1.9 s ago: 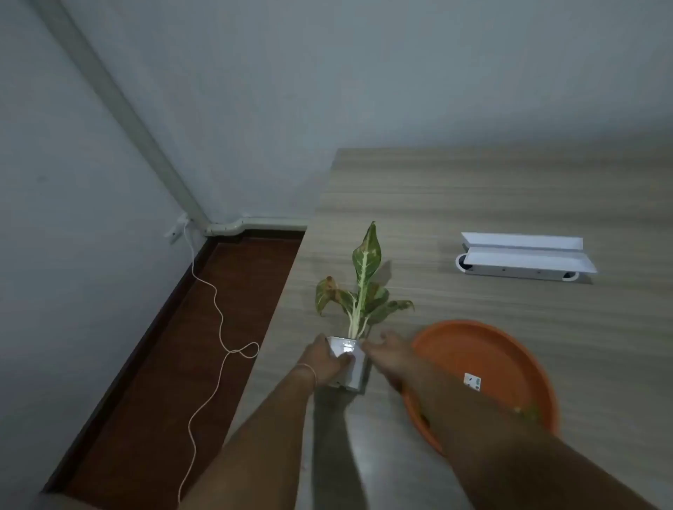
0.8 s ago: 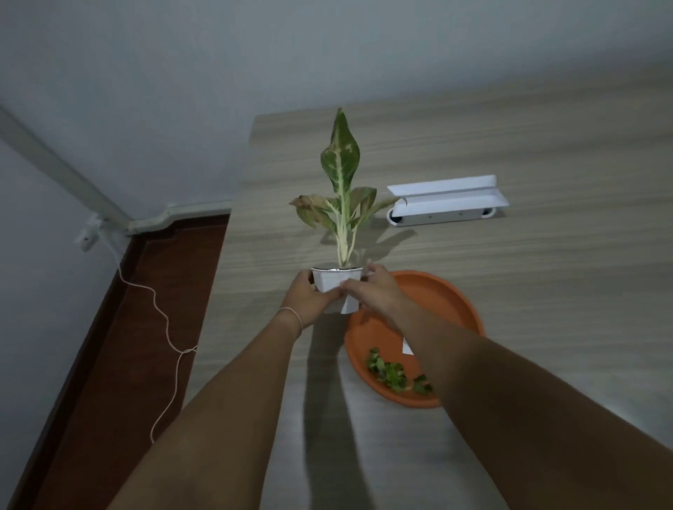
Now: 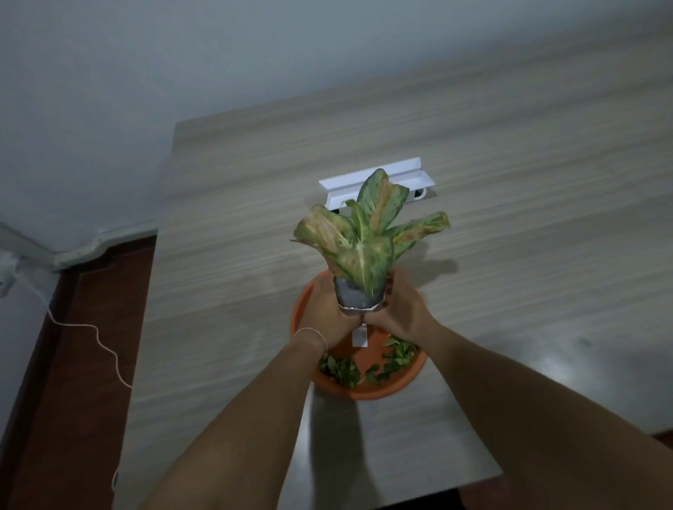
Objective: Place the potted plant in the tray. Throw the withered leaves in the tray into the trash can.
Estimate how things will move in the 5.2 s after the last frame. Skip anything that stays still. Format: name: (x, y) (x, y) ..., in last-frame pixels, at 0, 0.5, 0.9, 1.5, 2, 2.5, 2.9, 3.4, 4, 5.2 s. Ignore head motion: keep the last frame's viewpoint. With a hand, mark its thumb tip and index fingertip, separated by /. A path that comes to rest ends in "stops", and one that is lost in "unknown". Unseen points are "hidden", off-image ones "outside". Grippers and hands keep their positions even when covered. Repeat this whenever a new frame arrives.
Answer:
potted plant in white pot: (362, 263) (360, 277) stops
clump of withered green leaves: (334, 368) (334, 368) (334, 368) (334, 368) (334, 368) (341, 372) (342, 374) (300, 371) (240, 367) outside
small sprig of withered leaves: (351, 375) (351, 375) (351, 375) hidden hidden hidden hidden (359, 351) (272, 362) outside
left hand: (364, 309)/(354, 296) (364, 319)/(345, 282) (362, 317)/(354, 296) (345, 361)/(329, 330) (342, 386)/(337, 372) (345, 384)/(336, 366) (338, 363)/(336, 360) (332, 360)/(338, 354) (223, 375)/(226, 369) outside
right hand: (360, 318)/(371, 281) (360, 321)/(375, 283) (362, 321)/(375, 283) (371, 347)/(382, 324) (349, 394)/(354, 369) (350, 379)/(349, 366) (341, 383)/(344, 367) (366, 351)/(368, 357) (286, 364)/(282, 379) outside

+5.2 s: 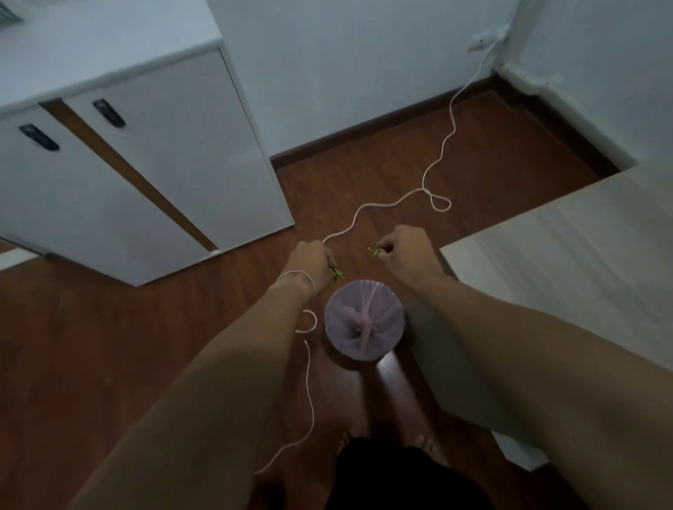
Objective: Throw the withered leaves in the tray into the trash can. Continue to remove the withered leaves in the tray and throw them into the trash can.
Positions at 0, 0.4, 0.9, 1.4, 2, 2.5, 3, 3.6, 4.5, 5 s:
clump of withered green leaves: (336, 274) (356, 317) (355, 315) (357, 331) stops
small sprig of withered leaves: (375, 250) (369, 305) (368, 308) (366, 323) (368, 328) (368, 328) hidden hidden hidden hidden
left hand: (329, 273)/(335, 270) (346, 309)/(348, 311) (345, 310)/(349, 311) (353, 308)/(353, 312) (342, 258)/(340, 255) (482, 82)/(468, 102) outside outside outside outside
right hand: (379, 251)/(377, 247) (376, 307)/(381, 315) (377, 308)/(377, 315) (370, 312)/(367, 314) (381, 257)/(378, 257) (563, 116)/(542, 125) outside outside outside outside

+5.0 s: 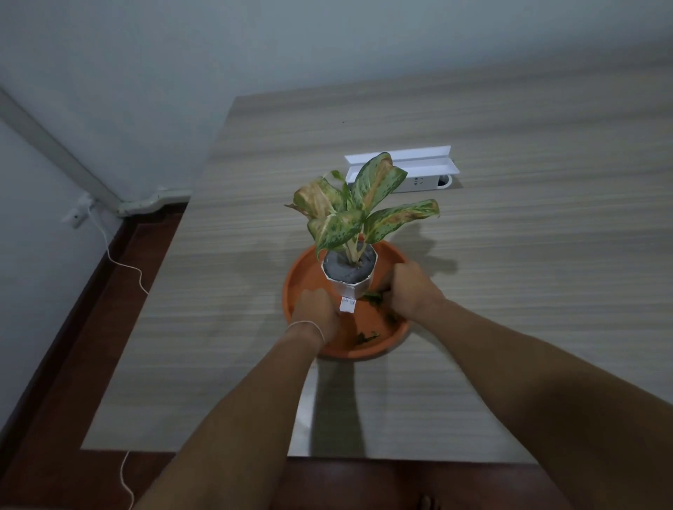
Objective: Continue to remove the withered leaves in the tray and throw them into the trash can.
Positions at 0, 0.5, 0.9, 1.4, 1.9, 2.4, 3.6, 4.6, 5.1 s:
bunch of withered green leaves: (375, 299) (380, 304) (374, 307) (354, 321) (215, 332) outside (179, 490) (210, 495) (210, 495)
left hand: (331, 311)/(334, 312) (318, 312)/(321, 314) (320, 320)/(328, 323) (295, 316)/(307, 317) (104, 382)/(118, 378) outside outside outside outside
right hand: (392, 290)/(382, 290) (393, 295)/(388, 295) (384, 307)/(378, 300) (363, 315)/(361, 321) (207, 333)/(204, 333) outside (156, 504)/(171, 501) outside (5, 402)/outside

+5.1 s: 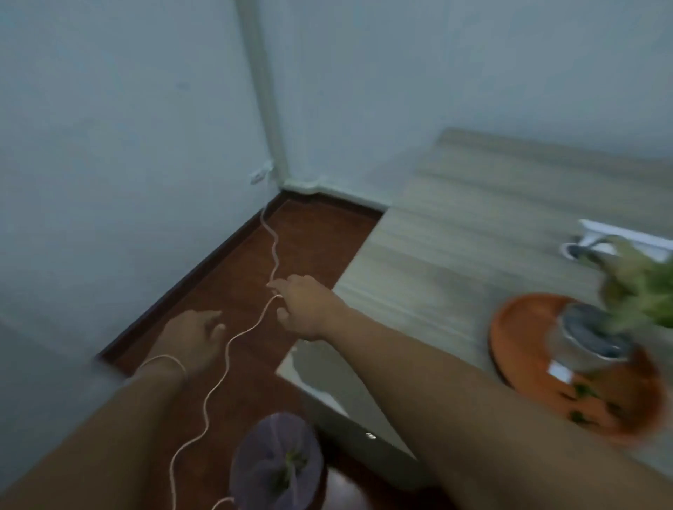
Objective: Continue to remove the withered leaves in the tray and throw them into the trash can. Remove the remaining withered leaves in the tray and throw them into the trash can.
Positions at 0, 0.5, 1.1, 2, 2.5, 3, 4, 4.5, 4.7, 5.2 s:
small withered leaf scraps: (579, 419) (579, 419) (579, 419) (603, 416) (589, 385) (585, 397) (596, 404) (562, 372) (549, 360) (440, 339)
small green leaf bits: (582, 391) (582, 391) (582, 391) (603, 408) (608, 389) (592, 402) (582, 401) hidden hidden hidden
left hand: (220, 329)/(218, 316) (446, 327)/(441, 302) (593, 407)/(579, 382) (590, 414)/(581, 417) (564, 390)/(576, 395) (567, 393)/(570, 400) (585, 394)/(572, 380) unknown
right hand: (282, 308)/(274, 282) (533, 361)/(516, 347) (631, 418)/(608, 384) (626, 398)/(595, 390) (634, 396)/(630, 398) (609, 405)/(622, 414) (599, 395)/(600, 401) unknown

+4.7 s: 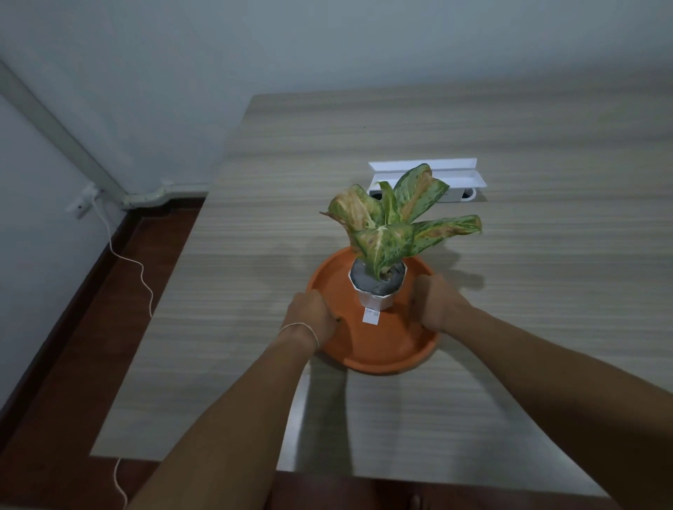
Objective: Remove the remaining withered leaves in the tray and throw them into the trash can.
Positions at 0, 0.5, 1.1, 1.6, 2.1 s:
small withered leaf scraps: (339, 320) (231, 348) (131, 481) outside outside
left hand: (339, 316)/(331, 315) (231, 355)/(232, 350) outside outside outside
right hand: (406, 299)/(401, 284) (331, 340)/(334, 341) (15, 452)/(23, 448) outside (142, 496)/(142, 506)

